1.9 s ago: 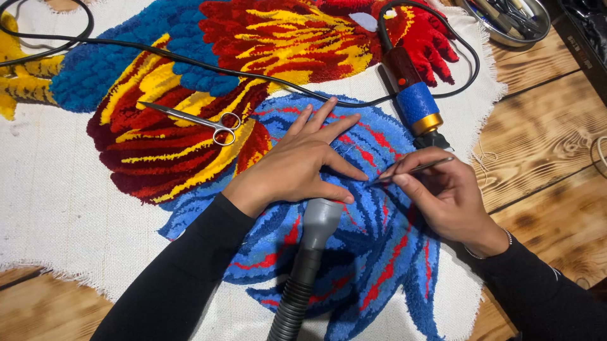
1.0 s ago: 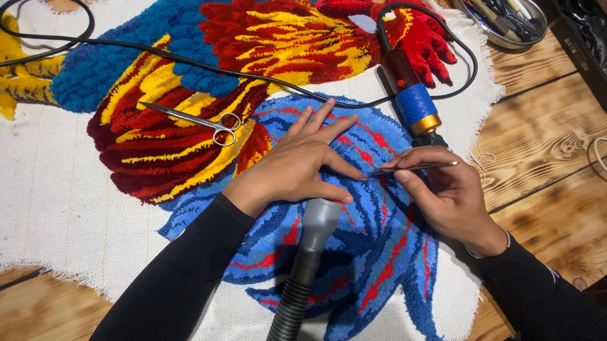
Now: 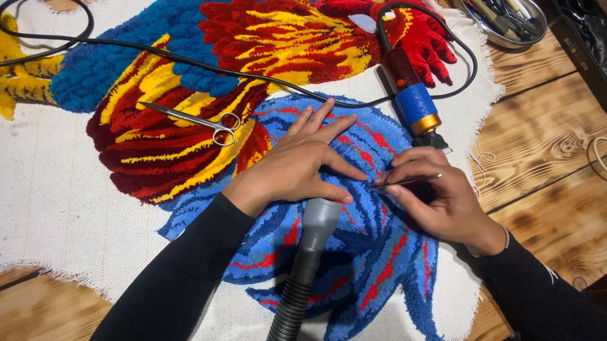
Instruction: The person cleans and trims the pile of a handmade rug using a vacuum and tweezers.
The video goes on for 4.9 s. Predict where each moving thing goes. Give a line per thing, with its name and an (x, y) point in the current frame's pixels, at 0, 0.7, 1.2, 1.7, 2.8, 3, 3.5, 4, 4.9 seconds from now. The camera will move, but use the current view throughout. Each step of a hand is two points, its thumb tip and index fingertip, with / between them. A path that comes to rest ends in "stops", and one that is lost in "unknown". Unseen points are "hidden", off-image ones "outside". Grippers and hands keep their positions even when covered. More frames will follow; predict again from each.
metal tweezers: (406, 181) (411, 175) (395, 187) (392, 188) (395, 186) (394, 184) (393, 186) (409, 174) (419, 165)
right hand: (393, 192)/(388, 183) (396, 185)/(399, 176) (380, 200)/(376, 190) (380, 199)/(377, 190) (381, 199)/(378, 188) (382, 196)/(378, 186) (379, 198)/(375, 190) (395, 182)/(393, 176) (405, 170)/(406, 162)

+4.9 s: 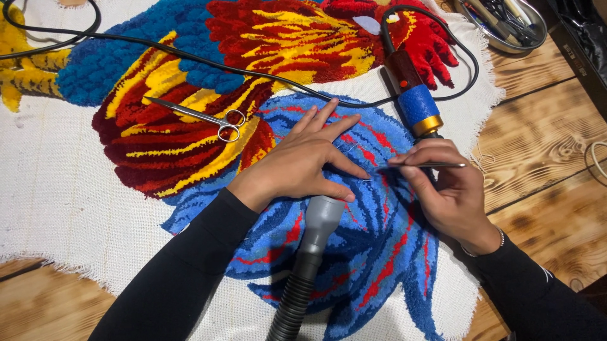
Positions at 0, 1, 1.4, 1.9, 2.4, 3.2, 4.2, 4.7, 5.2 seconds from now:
metal tweezers: (421, 166) (409, 175) (419, 167) (424, 171) (414, 174) (392, 183) (393, 180) (396, 176) (393, 179)
left hand: (349, 208)/(365, 178) (351, 210)/(364, 178) (361, 170)/(352, 164) (356, 183)/(366, 118) (353, 168)/(360, 96) (355, 178)/(359, 107) (356, 177)/(356, 107) stops
right hand: (407, 170)/(408, 162) (397, 182)/(398, 172) (402, 172)/(407, 163) (408, 176)/(412, 166) (398, 183)/(400, 171) (378, 193)/(376, 181) (379, 190)/(377, 181) (380, 187)/(379, 178) (378, 192)/(377, 180)

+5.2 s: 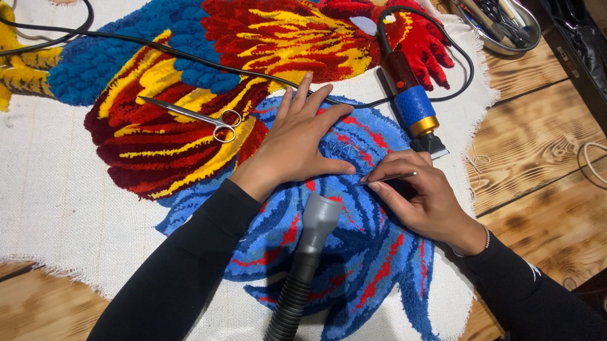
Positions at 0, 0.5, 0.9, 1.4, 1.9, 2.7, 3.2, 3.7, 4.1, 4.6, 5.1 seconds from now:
metal tweezers: (389, 179) (390, 179) (390, 178) (390, 178) (406, 166) (416, 161) (387, 176) (383, 176) (397, 163) (383, 173) (401, 159)
left hand: (352, 178)/(351, 109) (352, 177)/(352, 109) (353, 178)/(352, 110) (353, 177)/(353, 109) (351, 189)/(357, 114) (363, 191)/(364, 109) (350, 170)/(344, 101) stops
right hand: (374, 192)/(373, 180) (375, 190)/(374, 181) (375, 189)/(374, 181) (373, 189)/(373, 180) (391, 175)/(393, 164) (398, 166)/(404, 153) (369, 188)/(367, 175) (367, 187)/(366, 175) (384, 169)/(385, 158) (366, 184)/(366, 173) (387, 166)/(388, 155)

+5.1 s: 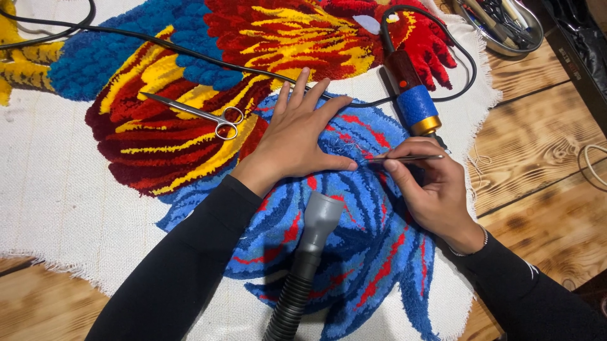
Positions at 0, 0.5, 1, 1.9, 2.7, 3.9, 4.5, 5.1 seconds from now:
metal tweezers: (403, 159) (385, 172) (401, 157) (382, 177) (383, 174) (385, 171) (386, 171) (405, 156)
left hand: (353, 172)/(349, 100) (349, 171)/(351, 101) (340, 197)/(355, 109) (347, 176)/(355, 111) (345, 173)/(353, 108) (347, 173)/(353, 107) (347, 171)/(353, 107) (342, 195)/(361, 116)
right hand: (389, 166)/(390, 155) (369, 183)/(369, 174) (387, 164)/(389, 152) (365, 190)/(364, 176) (365, 183)/(365, 172) (367, 181)/(368, 172) (369, 182)/(371, 173) (392, 162)/(392, 152)

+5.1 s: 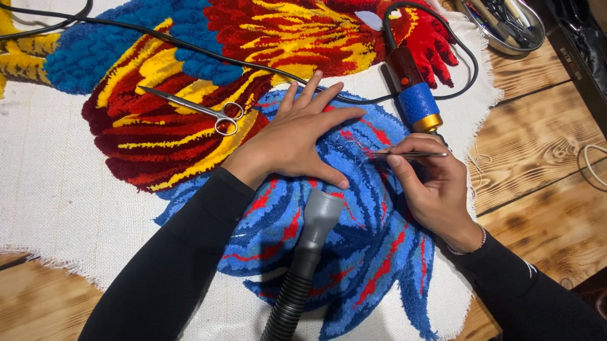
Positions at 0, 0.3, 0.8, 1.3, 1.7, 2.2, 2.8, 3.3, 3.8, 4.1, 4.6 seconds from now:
metal tweezers: (406, 154) (387, 172) (396, 165) (386, 171) (393, 167) (391, 169) (416, 160) (416, 170) (417, 174) (416, 173) (419, 164)
left hand: (342, 193)/(362, 114) (336, 196)/(345, 168) (338, 194)/(350, 163) (338, 193)/(351, 163) (338, 194)/(351, 165) (339, 193)/(350, 163) (360, 188)/(360, 129) (354, 178)/(363, 114) (358, 203)/(371, 123) (351, 185)/(366, 119) (351, 226)/(319, 171)
right hand: (393, 160)/(393, 150) (369, 182)/(370, 169) (379, 173)/(380, 165) (369, 182)/(369, 170) (377, 175)/(378, 167) (374, 180)/(375, 171) (400, 165)/(405, 154) (398, 176)/(402, 166) (399, 182)/(404, 171) (399, 181)/(403, 171) (404, 170)/(405, 157)

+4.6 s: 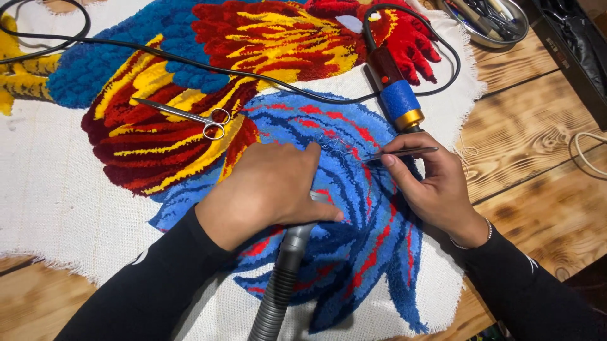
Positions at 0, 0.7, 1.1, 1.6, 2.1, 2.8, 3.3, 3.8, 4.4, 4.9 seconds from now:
metal tweezers: (399, 154) (377, 183) (374, 185) (397, 165) (377, 185) (377, 185) (381, 180) (380, 181) (377, 185) (377, 185)
left hand: (335, 217)/(304, 165) (349, 179)/(343, 118) (349, 185)/(347, 105) (347, 188)/(345, 104) stops
right hand: (386, 161)/(386, 148) (361, 196)/(358, 185) (362, 198)/(359, 190) (384, 175)/(385, 164) (363, 198)/(362, 191) (362, 198)/(362, 191) (366, 193)/(365, 186) (365, 194)/(365, 188) (363, 199)/(361, 190) (363, 201)/(362, 190)

